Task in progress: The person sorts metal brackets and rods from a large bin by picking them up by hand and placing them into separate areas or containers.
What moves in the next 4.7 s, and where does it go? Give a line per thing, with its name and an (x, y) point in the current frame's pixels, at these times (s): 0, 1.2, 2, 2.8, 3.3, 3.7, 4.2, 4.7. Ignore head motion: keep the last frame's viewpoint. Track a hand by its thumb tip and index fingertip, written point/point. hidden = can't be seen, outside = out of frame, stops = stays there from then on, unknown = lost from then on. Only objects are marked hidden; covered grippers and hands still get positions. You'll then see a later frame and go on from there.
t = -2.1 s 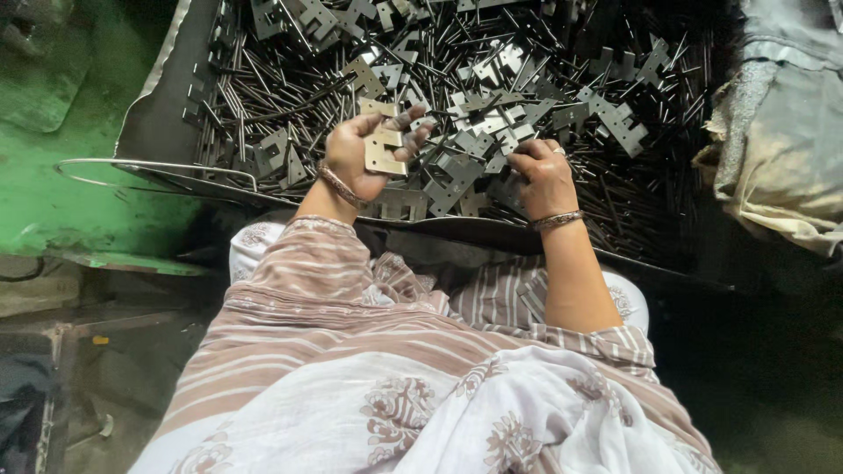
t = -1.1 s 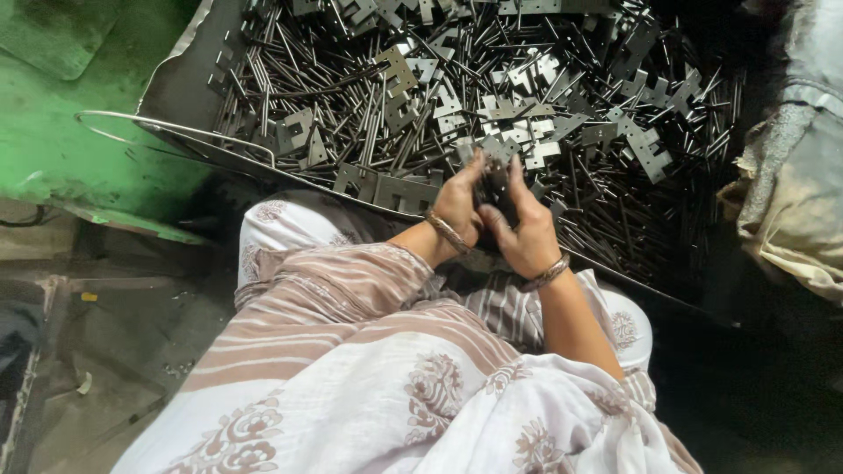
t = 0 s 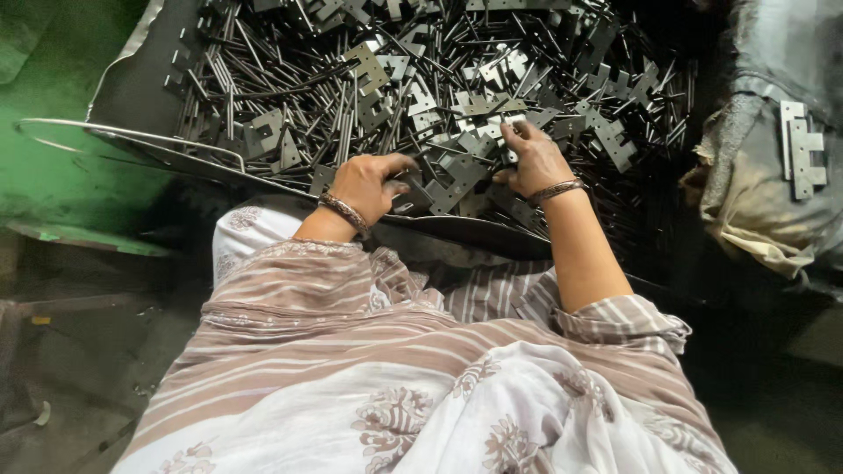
notched metal hinge plate: (411, 195) (384, 167) (411, 179) (345, 143) (333, 137) (325, 132) (438, 184) (625, 147)
notched metal hinge plate: (512, 134) (592, 146) (578, 140) (639, 115) (739, 133) (821, 147) stops
notched metal hinge plate: (513, 197) (513, 197) (513, 197) (513, 197) (513, 197) (506, 184) (438, 195) (636, 143)
left hand: (402, 188)/(408, 166) (360, 112)/(389, 122) (411, 138)/(412, 119) (318, 82)/(350, 93) (353, 127)/(358, 119) (330, 99)/(337, 96) (413, 141)/(446, 153) (394, 115)/(384, 105)
right hand: (495, 180)/(501, 123) (590, 161)/(598, 139) (569, 160)/(582, 136) (647, 143)/(641, 115) (745, 143)/(802, 99) (507, 200)/(521, 183) (453, 206)/(450, 165) (638, 166)/(645, 137)

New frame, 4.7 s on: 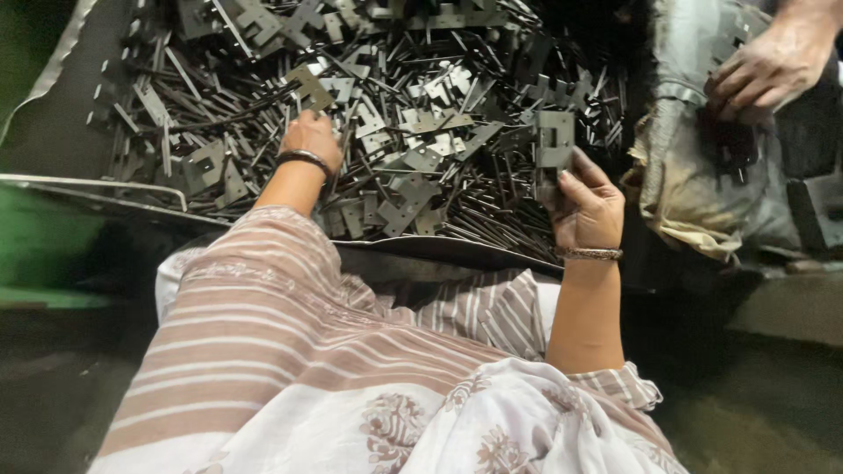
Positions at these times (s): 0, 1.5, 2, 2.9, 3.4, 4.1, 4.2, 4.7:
notched metal hinge plate: hidden (314, 148) (360, 207) (729, 137) (707, 161) (707, 161) (707, 161) hidden
notched metal hinge plate: hidden (409, 209) (374, 219) (738, 139) (717, 163) (717, 163) (717, 163) hidden
notched metal hinge plate: hidden hidden hidden (394, 193) (317, 125) (333, 154) (335, 158) (344, 176)
notched metal hinge plate: hidden hidden hidden (430, 202) (420, 195) (486, 184) (483, 182) (474, 165)
left hand: (337, 139)/(326, 130) (334, 154)/(337, 134) (352, 172)/(386, 177) (396, 200)/(379, 197) (289, 104)/(307, 89) (366, 196)/(371, 162) (365, 188)/(368, 152) (337, 145)/(342, 142)
right hand: (565, 172)/(568, 145) (446, 205)/(409, 187) (405, 236)/(404, 209) (718, 164)/(749, 129) (418, 225)/(440, 184) (492, 192)/(491, 173) (491, 195)/(490, 175) (475, 174)/(478, 147)

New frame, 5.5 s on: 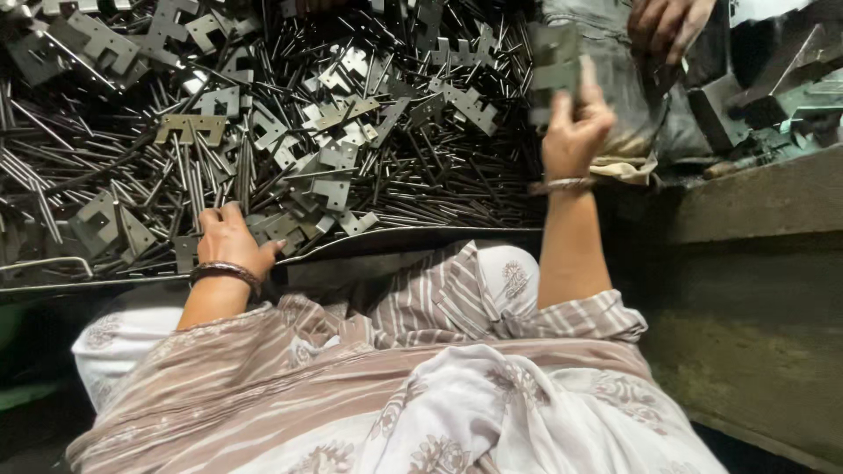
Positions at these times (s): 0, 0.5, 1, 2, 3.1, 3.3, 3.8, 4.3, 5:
notched metal hinge plate: (551, 72) (617, 89) (617, 89) hidden hidden hidden hidden hidden hidden
notched metal hinge plate: (558, 74) (625, 90) (625, 90) hidden hidden hidden hidden hidden hidden
notched metal hinge plate: hidden hidden hidden (218, 181) (265, 236) (302, 248) (373, 161) (473, 133) (606, 96)
notched metal hinge plate: hidden hidden (321, 172) (305, 178) (372, 211) (308, 239) (380, 160) (469, 126) (589, 81)
notched metal hinge plate: hidden hidden hidden hidden hidden hidden hidden (283, 209) (142, 161)
notched metal hinge plate: hidden hidden hidden (413, 128) (413, 128) (413, 128) (413, 128) (413, 128) (416, 102)
left hand: (281, 242)/(235, 208) (285, 236)/(236, 215) (274, 235)/(216, 202) (217, 141)/(226, 124) (299, 208)/(323, 175) (306, 195)/(329, 185) (324, 195)/(286, 161) (274, 218)/(240, 177) (115, 124)/(93, 86)
right hand: (560, 93)/(580, 58) (502, 101)/(506, 69) (353, 197)/(337, 151) (361, 169)/(373, 157) (372, 186)/(372, 128) (299, 188)/(305, 155) (406, 145)/(383, 122) (664, 92)/(681, 38) (454, 106)/(438, 86)

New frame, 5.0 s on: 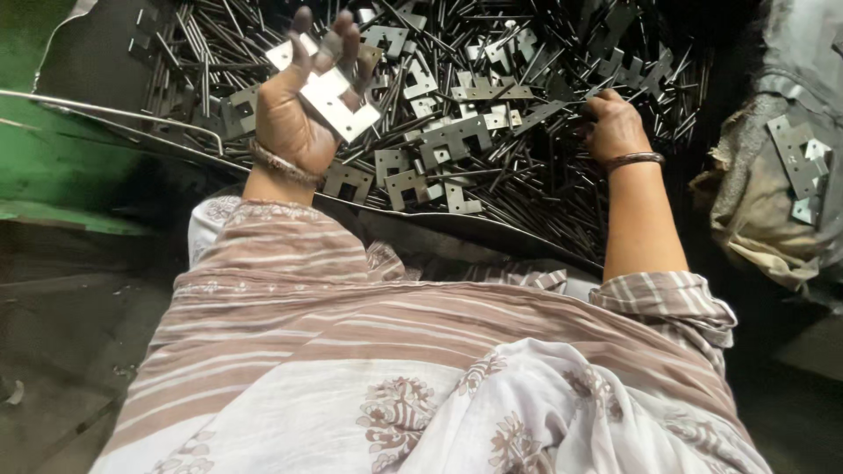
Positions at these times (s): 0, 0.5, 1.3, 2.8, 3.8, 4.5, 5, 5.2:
notched metal hinge plate: (325, 90) (399, 119) (498, 157) (831, 168) stops
notched metal hinge plate: (590, 116) (595, 140) (509, 160) (841, 175) stops
notched metal hinge plate: hidden hidden hidden (403, 70) (481, 177) (660, 183) outside outside
notched metal hinge plate: hidden hidden hidden (565, 90) (495, 195) (716, 195) outside outside
notched metal hinge plate: (454, 138) (454, 138) (454, 138) (454, 138) (454, 138) (478, 148) (417, 95) (388, 117)
left hand: (318, 50)/(314, 13) (404, 131)/(411, 127) (473, 190)/(457, 142) (416, 91)/(409, 75) (476, 121)/(492, 137) (447, 152)/(450, 129) (385, 57)/(404, 58) (381, 56)/(392, 30)
right hand: (591, 133)/(583, 109) (613, 146)/(617, 131) (518, 175)/(517, 141) (564, 124)/(550, 107) (506, 187)/(515, 142) outside (543, 136)/(551, 104) (498, 139)/(514, 107)

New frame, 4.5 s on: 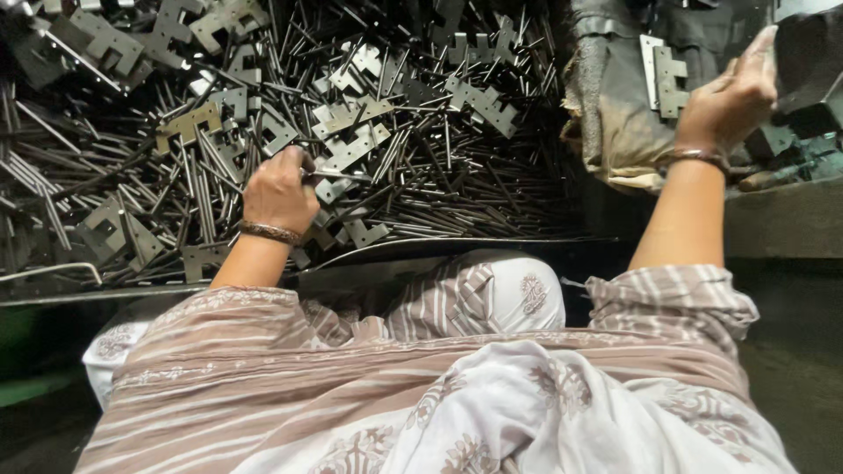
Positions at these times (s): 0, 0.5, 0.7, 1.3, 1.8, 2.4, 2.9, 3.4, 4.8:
notched metal hinge plate: (531, 130) (688, 74) (688, 74) (688, 74) (688, 74) (688, 74) (688, 74) (688, 74) hidden
notched metal hinge plate: (569, 130) (696, 78) (696, 78) (696, 78) (696, 78) (696, 78) (696, 78) (696, 78) hidden
notched metal hinge plate: (329, 175) (186, 176) (183, 202) (269, 164) (281, 239) (451, 160) (784, 18) (717, 71) hidden
notched metal hinge plate: (356, 146) (356, 146) (346, 145) (373, 140) (335, 187) (458, 160) (789, 22) (722, 73) hidden
notched metal hinge plate: hidden hidden hidden hidden hidden hidden (322, 161) (304, 160) (311, 188)
left hand: (313, 185)/(305, 162) (164, 137)/(186, 129) (167, 135)/(175, 100) (280, 182)/(272, 161) (280, 186)/(302, 173) (334, 181)/(290, 143) (344, 186)/(277, 136) (309, 182)/(306, 149) (286, 162)/(331, 155)
right hand: (738, 69)/(769, 30) (392, 137)/(384, 104) (358, 153)/(360, 116) (396, 145)/(401, 142) (361, 210)/(360, 199) (483, 166)/(469, 159) (791, 56)/(793, 44) (544, 69)/(549, 53) (346, 221)/(335, 164)

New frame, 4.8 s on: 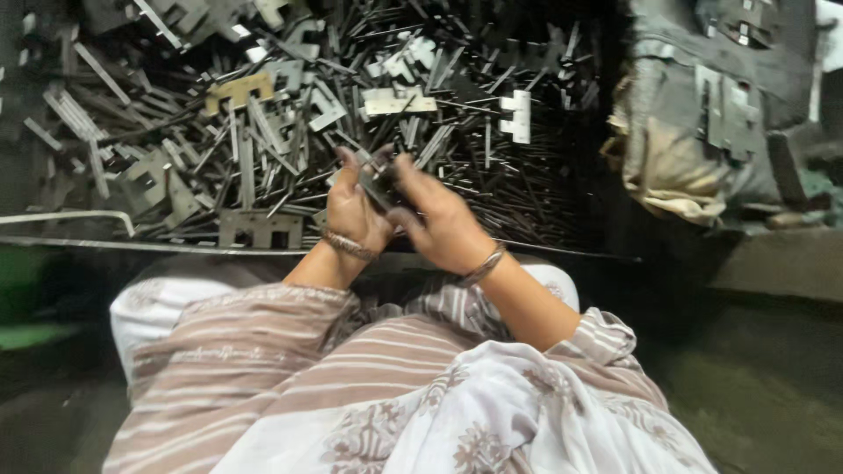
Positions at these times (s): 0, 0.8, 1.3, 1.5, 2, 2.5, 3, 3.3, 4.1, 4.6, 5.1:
notched metal hinge plate: (370, 178) (697, 100) (690, 107) stops
notched metal hinge plate: (516, 116) (516, 116) (524, 124) (526, 118) (531, 101) (512, 149) (398, 188) (516, 172) (749, 116) hidden hidden
notched metal hinge plate: hidden (391, 188) (393, 194) (359, 143) (327, 124) (296, 106) (379, 186) (491, 174) (744, 126) hidden hidden
notched metal hinge plate: hidden hidden hidden (390, 191) (390, 191) (390, 191) (401, 191) (409, 190) (395, 162) (303, 145) (375, 141)
notched metal hinge plate: hidden hidden hidden hidden hidden hidden hidden hidden (478, 96) (496, 104) (538, 160)
left hand: (349, 151)/(391, 150) (360, 175)/(363, 148) (381, 191)/(384, 173) (329, 150)/(316, 127) (396, 139)/(376, 127) (316, 106)/(320, 111) (351, 148)/(395, 156) (433, 210)/(426, 183) (369, 174)/(369, 154) (277, 125)/(271, 109) (362, 138)/(361, 138)
right hand: (398, 214)/(400, 158) (680, 139)/(708, 99) (539, 146)/(531, 112) (542, 122)/(539, 112) (547, 124)/(552, 109) (519, 180)/(518, 149) (422, 215)/(423, 171) (519, 188)/(511, 158) (494, 107)/(493, 70) (489, 102)/(489, 92) (551, 141)/(537, 142)

